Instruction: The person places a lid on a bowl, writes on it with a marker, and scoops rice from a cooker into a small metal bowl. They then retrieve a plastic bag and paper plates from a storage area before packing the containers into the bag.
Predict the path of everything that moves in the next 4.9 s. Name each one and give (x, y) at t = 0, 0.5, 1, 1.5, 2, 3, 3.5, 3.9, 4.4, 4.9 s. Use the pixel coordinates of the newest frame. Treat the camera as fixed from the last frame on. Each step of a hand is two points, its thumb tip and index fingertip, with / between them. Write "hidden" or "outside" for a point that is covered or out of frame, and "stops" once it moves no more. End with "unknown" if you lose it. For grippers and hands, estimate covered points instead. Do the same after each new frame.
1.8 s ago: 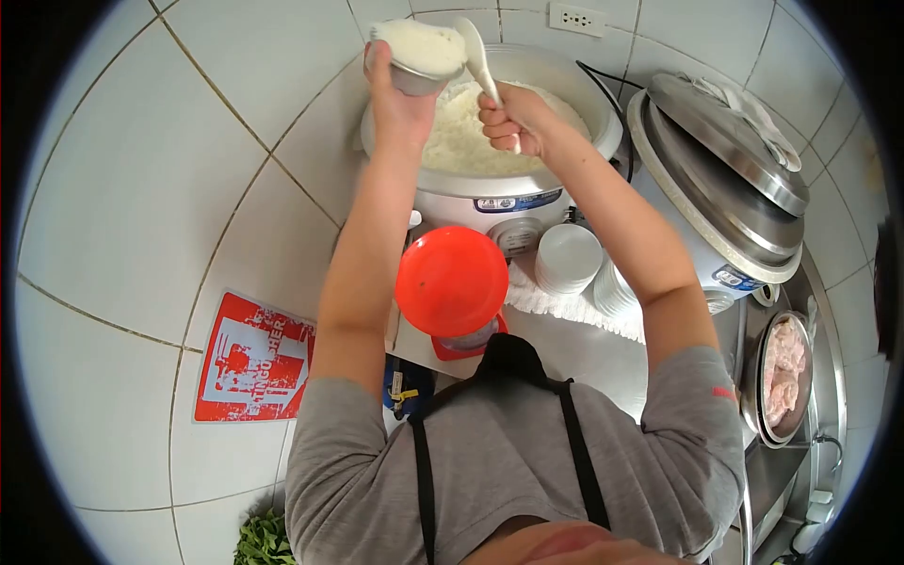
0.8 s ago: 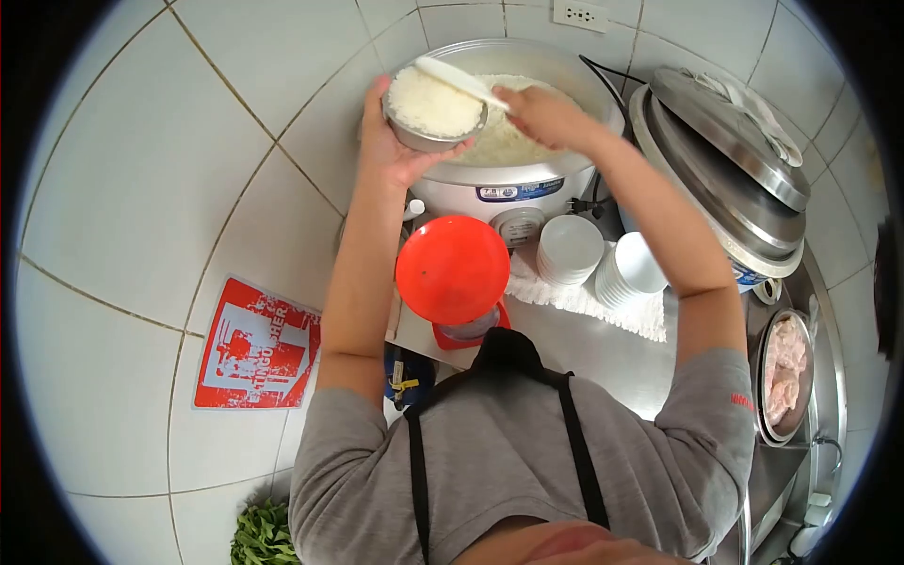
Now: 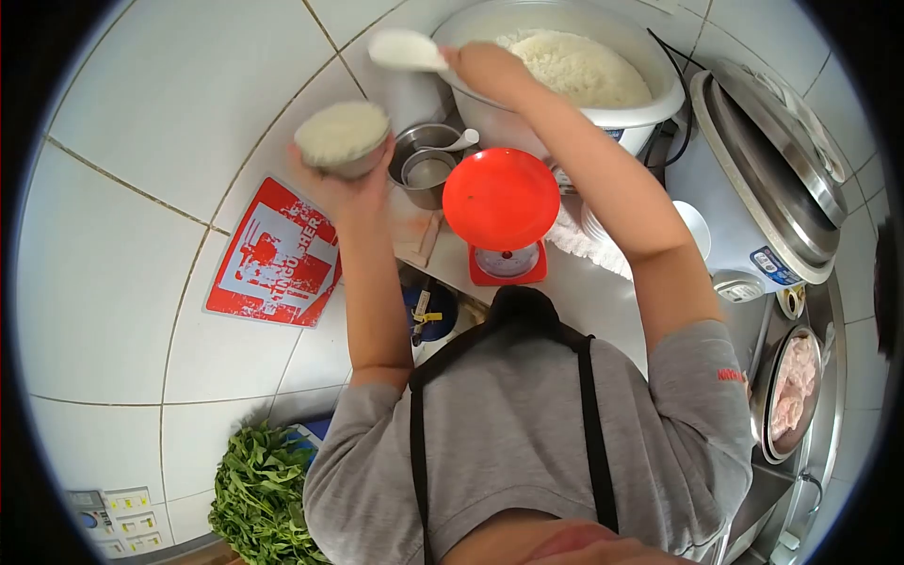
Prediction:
small metal bowl of rice: (343, 140) (320, 252) (315, 280) (309, 268) (296, 316) (495, 282) (707, 543) outside hidden hidden
white rice paddle: (417, 54) (443, 161) (443, 161) (443, 161) (443, 161) hidden hidden hidden hidden hidden
steel rice cooker lid with white cloth: (777, 141) (777, 141) (770, 124) (649, 26) (538, 43) (582, 48) (582, 48) hidden hidden hidden
left hand: (290, 143)/(320, 116) (278, 261)/(303, 226) (277, 299)/(303, 258) (273, 288)/(299, 243) (264, 335)/(284, 296) (447, 247)/(528, 247) (731, 523)/(727, 537) outside unknown
right hand: (443, 47)/(457, 67) outside (812, 116)/(811, 106) outside outside (614, 384)/(619, 368) outside outside outside outside

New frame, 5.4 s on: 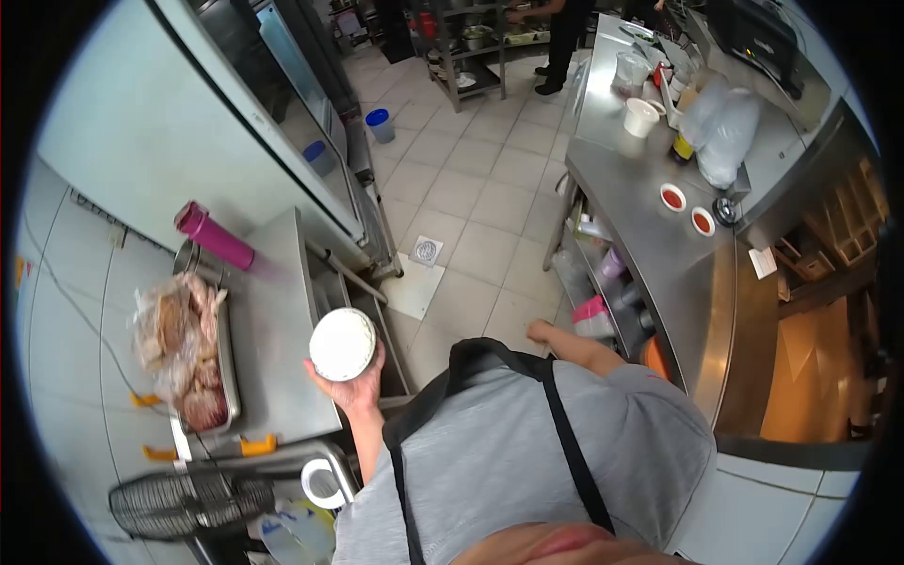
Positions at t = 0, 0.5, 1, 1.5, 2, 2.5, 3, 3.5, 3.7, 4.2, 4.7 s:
small metal bowl of rice: (343, 345) (368, 147) (370, 88) (406, 32) (472, 10) (509, 4) outside (537, 3) (533, 3) (522, 5) outside
left hand: (305, 358)/(332, 322) (333, 142)/(366, 134) (349, 85)/(371, 82) (390, 29)/(409, 28) (459, 5)/(476, 7) outside/(513, 3) outside outside/(541, 2) unknown
right hand: (530, 338)/(533, 338) (548, 314)/(549, 320) (496, 168)/(498, 173) (530, 165)/(529, 168) (541, 133)/(538, 135) (569, 102)/(567, 104) (566, 88)/(565, 91) stops

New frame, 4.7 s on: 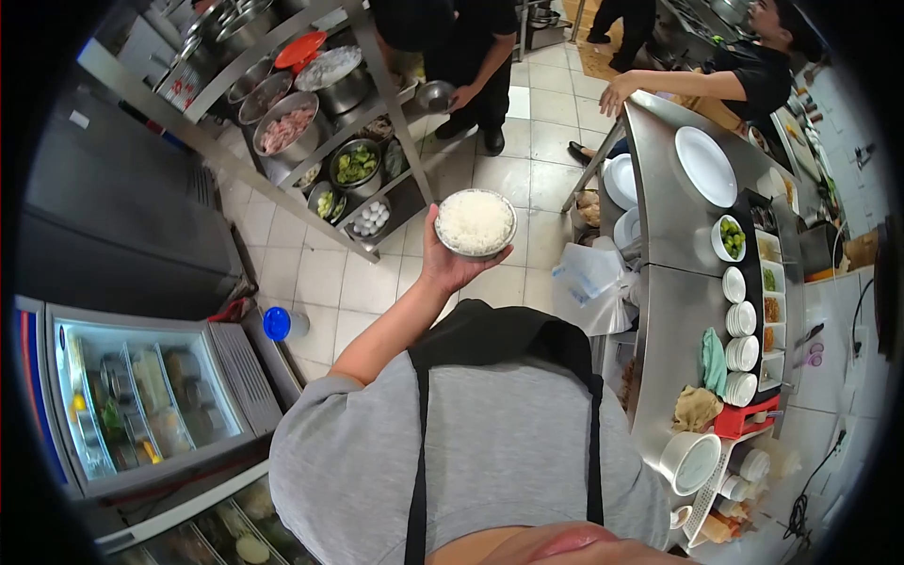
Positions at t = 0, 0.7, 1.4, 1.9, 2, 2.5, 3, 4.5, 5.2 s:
small metal bowl of rice: (481, 145) (497, 58) outside outside outside outside outside outside outside
right hand: (551, 330)/(548, 333) (544, 146)/(533, 160) (624, 41)/(616, 35) (639, 37)/(636, 34) (630, 24)/(627, 23) outside outside outside outside

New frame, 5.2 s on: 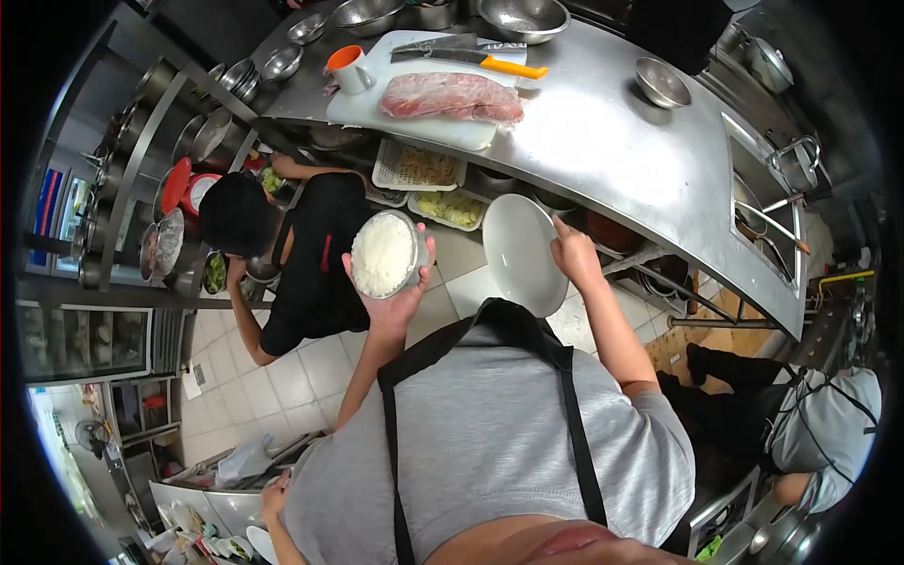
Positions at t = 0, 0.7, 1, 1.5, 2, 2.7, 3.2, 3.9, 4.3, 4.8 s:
small metal bowl of rice: (387, 256) (486, 203) (580, 125) (626, 114) (614, 115) (605, 149) hidden hidden hidden hidden
white oval plate: (524, 254) (613, 127) (602, 117) (604, 117) (604, 117) (604, 117) hidden hidden hidden hidden
left hand: (344, 253)/(396, 219) (409, 200)/(466, 176) (513, 105)/(544, 106) (632, 143)/(612, 96) (623, 146)/(603, 127) (469, 340)/(461, 337) (399, 479)/(398, 477) (220, 493)/(218, 486) (189, 472)/(189, 467) (173, 504)/(175, 505)
right hand: (562, 237)/(560, 214) (661, 156)/(658, 145) (651, 136)/(652, 135) (633, 101)/(637, 104) (603, 124)/(602, 111) (486, 291)/(473, 289) (347, 446)/(334, 435) (153, 404)/(155, 396) (163, 427)/(164, 428) (139, 398)/(138, 395)

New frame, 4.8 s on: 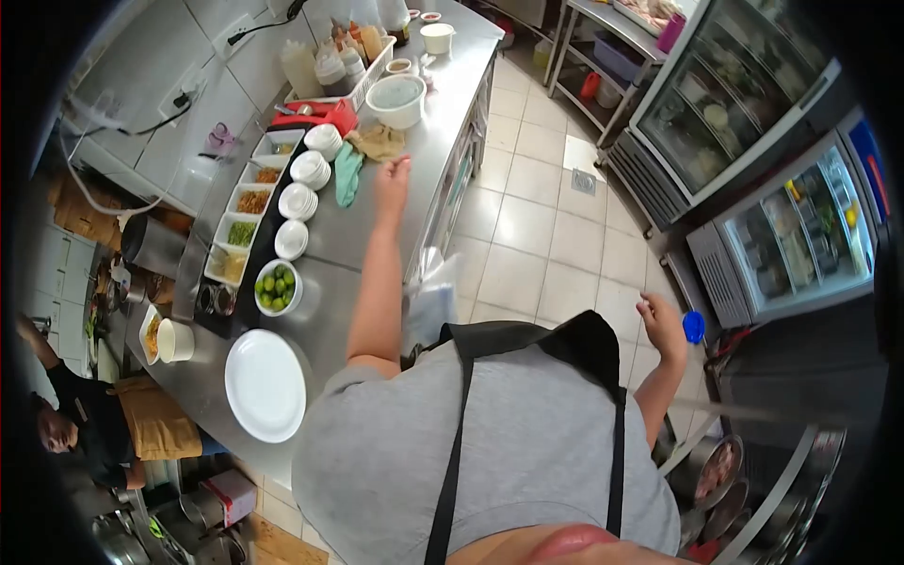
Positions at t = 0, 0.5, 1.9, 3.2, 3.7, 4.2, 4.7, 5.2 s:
tan cleaning cloth: (377, 143) (388, 139) (430, 85) (388, 146) (371, 264) (351, 223) (347, 261) (354, 261)
large white lidded bowl: (395, 100) (395, 100) (397, 64) (446, 35) stops
small white lidded tub: (438, 38) (438, 38) (455, 23) (447, 16) stops
small knotted plastic sauce bag: hidden (426, 78) (426, 78) (437, 82) (442, 67) outside (448, 6) (441, 13)
left hand: (411, 163)/(410, 156) (389, 145)/(379, 137) (400, 71)/(399, 78) (399, 125)/(383, 124) (370, 231)/(348, 240) (333, 176)/(317, 197) (336, 209)/(319, 235) (373, 119)/(359, 115)
right hand: (638, 305)/(642, 293) (596, 171)/(597, 170) (456, 28)/(445, 13) (431, 72)/(421, 73) (437, 58)/(434, 60) outside outside (460, 24)/(454, 27)

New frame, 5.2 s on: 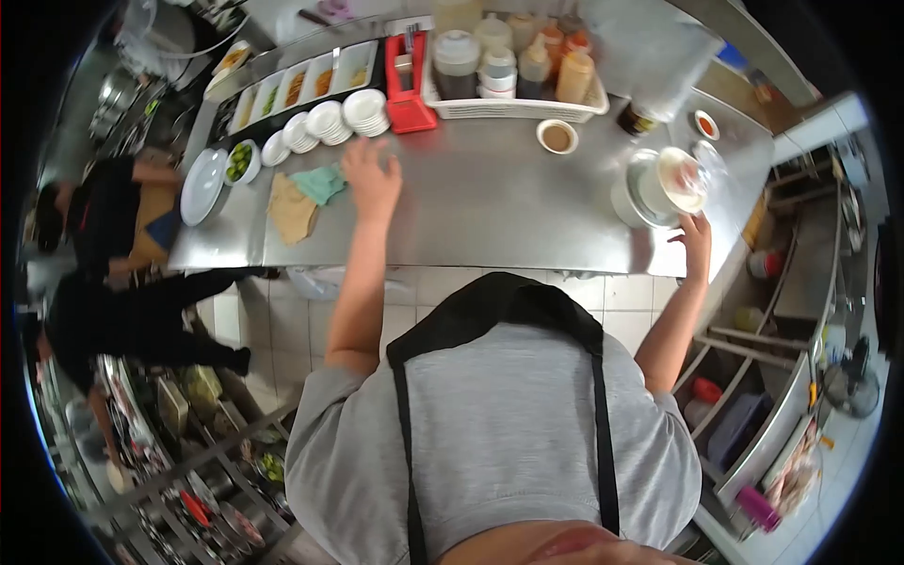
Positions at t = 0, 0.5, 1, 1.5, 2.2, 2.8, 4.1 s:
green cleaning cloth: (321, 184) (321, 184) (330, 188) (355, 200) (351, 204) (351, 204) hidden
large white lidded bowl: (644, 189) (544, 198) (424, 157) (422, 154) (422, 154) (422, 154) hidden
small white lidded tub: (674, 182) (555, 182) (420, 139) (412, 135) (412, 135) (412, 135) hidden
small knotted plastic sauce bag: (695, 171) (576, 170) (409, 124) (395, 117) (395, 117) hidden hidden
long clear plastic bag: (674, 73) (674, 73) (674, 73) (678, 73) (680, 93) (678, 132) hidden
left hand: (393, 157)/(384, 139) (500, 208)/(490, 178) (364, 197)/(343, 179) (379, 214)/(371, 200) (482, 254)/(482, 238) (476, 351)/(470, 346) (519, 428)/(520, 426)
right hand: (683, 210)/(679, 201) (586, 202)/(580, 183) (464, 148)/(464, 136) (633, 94)/(664, 93) (658, 113)/(686, 94) (585, 276)/(586, 266) (509, 359)/(507, 358)

